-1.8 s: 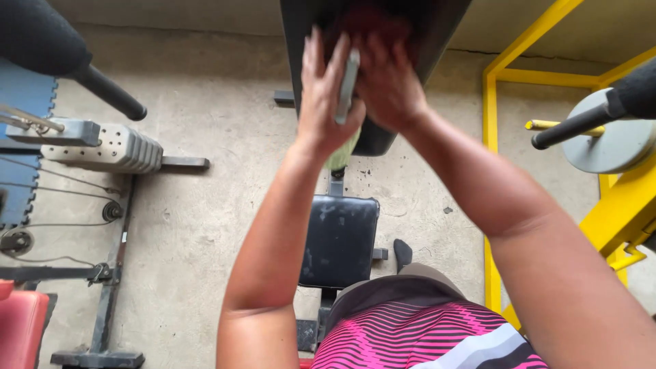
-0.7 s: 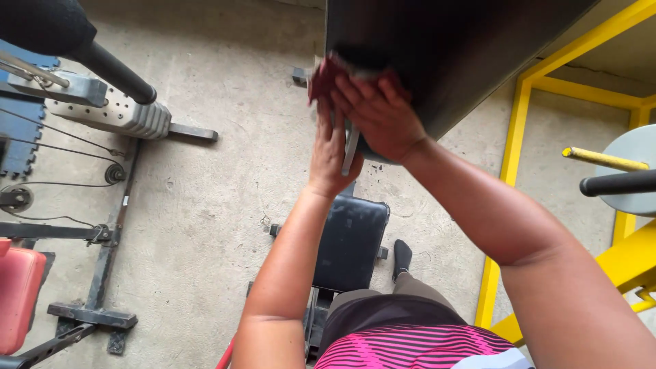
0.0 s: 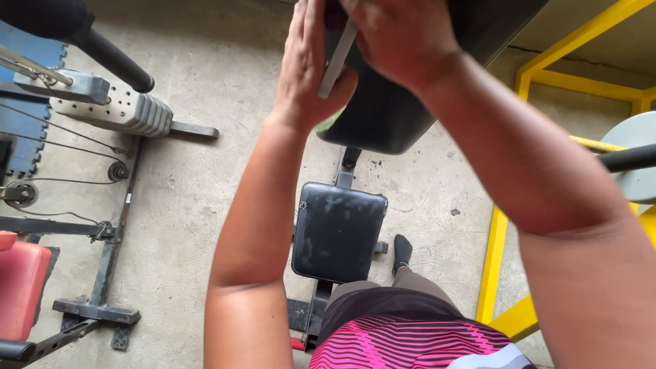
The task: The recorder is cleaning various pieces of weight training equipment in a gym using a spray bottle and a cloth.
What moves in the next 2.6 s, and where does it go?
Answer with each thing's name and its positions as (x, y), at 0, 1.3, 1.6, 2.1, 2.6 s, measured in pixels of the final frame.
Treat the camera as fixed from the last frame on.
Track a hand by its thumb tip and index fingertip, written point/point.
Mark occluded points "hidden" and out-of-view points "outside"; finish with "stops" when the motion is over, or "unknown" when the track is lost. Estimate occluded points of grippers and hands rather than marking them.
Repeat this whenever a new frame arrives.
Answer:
green translucent spray bottle: (334, 92) (371, 155) (374, 205) (359, 209) (401, 231)
maroon and black cleaning cloth: hidden (377, 73) (374, 133) (360, 145) (412, 161)
left hand: (341, 71)/outside (376, 149)/(366, 98) (388, 185)/(378, 149) (371, 194)/(356, 158) (416, 207)/(401, 168)

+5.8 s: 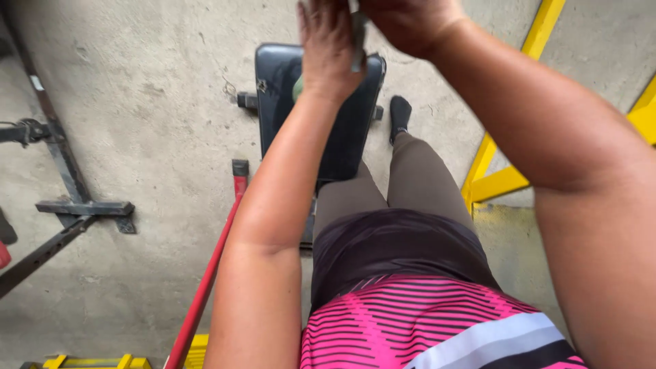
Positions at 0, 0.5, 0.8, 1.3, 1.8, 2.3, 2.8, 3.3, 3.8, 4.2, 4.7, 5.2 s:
green translucent spray bottle: (343, 64) outside outside (387, 63) (476, 240) outside outside outside outside outside outside outside
maroon and black cleaning cloth: hidden hidden hidden hidden (547, 186) hidden hidden outside hidden hidden hidden hidden
left hand: (358, 46)/outside outside outside unknown

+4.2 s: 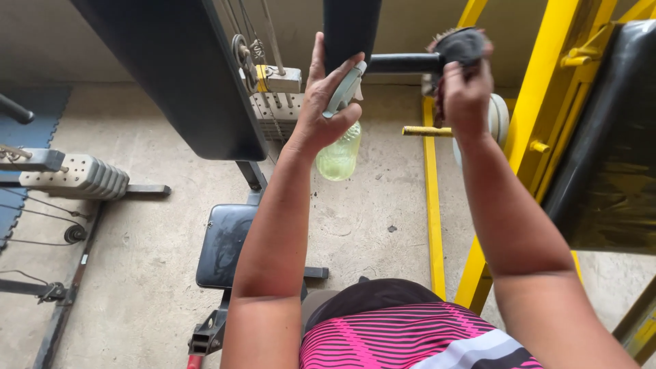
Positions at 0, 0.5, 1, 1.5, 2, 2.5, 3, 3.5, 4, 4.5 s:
green translucent spray bottle: (339, 141) (332, 153) (321, 160) (331, 139) (353, 122) (353, 134) (333, 109) (313, 167) (323, 181) (322, 182)
maroon and black cleaning cloth: (457, 59) outside (368, 43) (397, 95) (477, 55) outside (401, 65) (369, 132) stops
left hand: (350, 109)/(363, 57) (339, 119)/(342, 68) (338, 128)/(347, 95) (335, 105)/(341, 84) (360, 92)/(368, 42) (361, 103)/(371, 56) (351, 77)/(369, 30) (332, 137)/(337, 105) (344, 155)/(351, 122) (342, 155)/(350, 126)
right hand: (449, 66)/(462, 39) (352, 23)/outside (361, 60)/(358, 37) (353, 104)/(355, 84) (484, 62)/(492, 44) outside (375, 88)/(403, 61) (374, 134)/(386, 96) (366, 105)/(369, 99) (352, 125)/(366, 112)

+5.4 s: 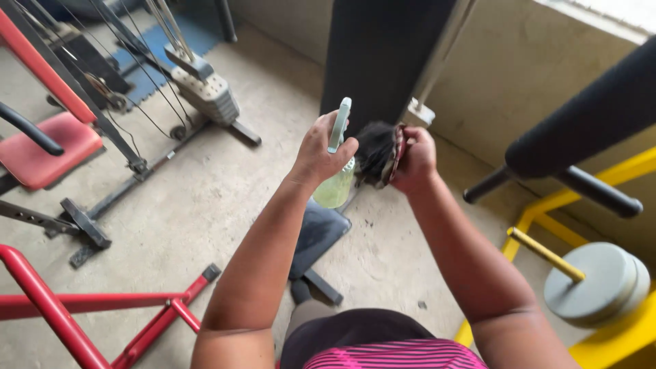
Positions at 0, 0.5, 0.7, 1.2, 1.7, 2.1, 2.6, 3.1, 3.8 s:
green translucent spray bottle: (335, 174) outside outside outside outside outside outside outside outside
maroon and black cleaning cloth: (381, 154) outside outside outside outside outside outside outside outside
left hand: (352, 140)/(345, 113) outside outside outside outside outside outside outside outside
right hand: (406, 127)/(383, 128) outside outside outside outside outside outside outside outside

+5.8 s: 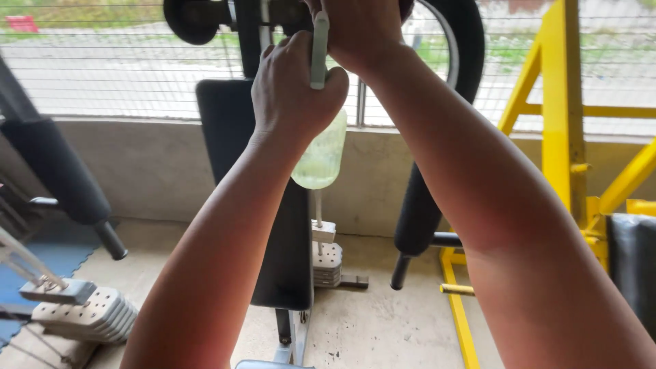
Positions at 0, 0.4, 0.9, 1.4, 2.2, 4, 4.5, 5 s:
green translucent spray bottle: (321, 138) (350, 141) (356, 170) (201, 195) (96, 235) (59, 277) (56, 331) (101, 356)
maroon and black cleaning cloth: (395, 10) (440, 10) (433, 121) (253, 145) outside hidden (36, 276) (136, 262)
left hand: (327, 73)/(316, 59) (371, 71)/(355, 59) (385, 109)/(370, 103) (193, 127)/(176, 123) (60, 180)/(52, 175) (10, 234)/outside (10, 290)/outside (78, 327)/(70, 314)
right hand: (322, 9)/(334, 10) (396, 22)/outside (427, 134)/(438, 99) (256, 90)/(247, 110) (2, 78)/outside unknown

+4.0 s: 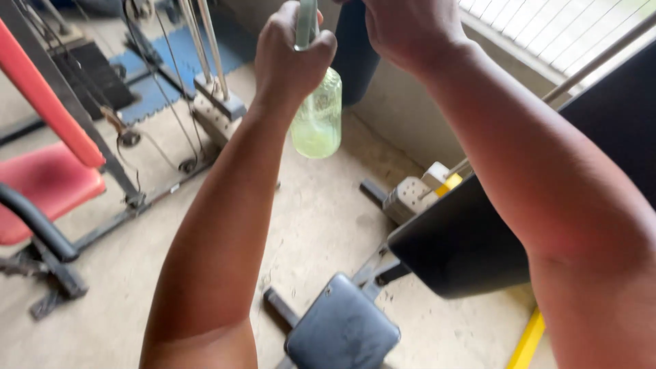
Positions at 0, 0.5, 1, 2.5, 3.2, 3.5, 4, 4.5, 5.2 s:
green translucent spray bottle: (316, 105) (270, 139) (273, 179) (378, 311) outside outside outside outside outside
maroon and black cleaning cloth: hidden (287, 80) (332, 122) (424, 305) outside outside outside outside outside
left hand: (323, 36)/(312, 19) (271, 79)/(253, 64) (275, 144)/(272, 126) (398, 305)/(411, 287) outside outside outside outside outside

